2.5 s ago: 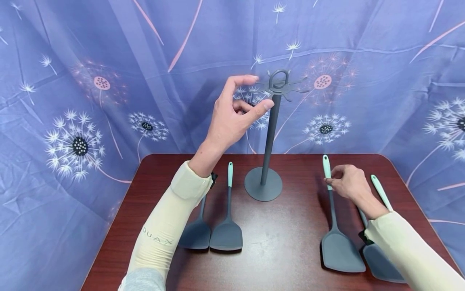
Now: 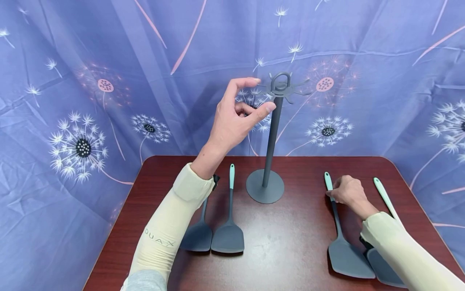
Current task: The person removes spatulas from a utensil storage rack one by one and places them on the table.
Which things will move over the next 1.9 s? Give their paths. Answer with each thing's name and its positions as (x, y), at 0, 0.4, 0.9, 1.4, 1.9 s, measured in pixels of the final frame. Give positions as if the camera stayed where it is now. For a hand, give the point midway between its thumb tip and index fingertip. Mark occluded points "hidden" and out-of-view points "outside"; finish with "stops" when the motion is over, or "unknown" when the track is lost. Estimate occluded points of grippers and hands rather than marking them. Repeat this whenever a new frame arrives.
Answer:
right hand: (333, 195) (333, 196) (333, 195) (339, 188) (333, 178)

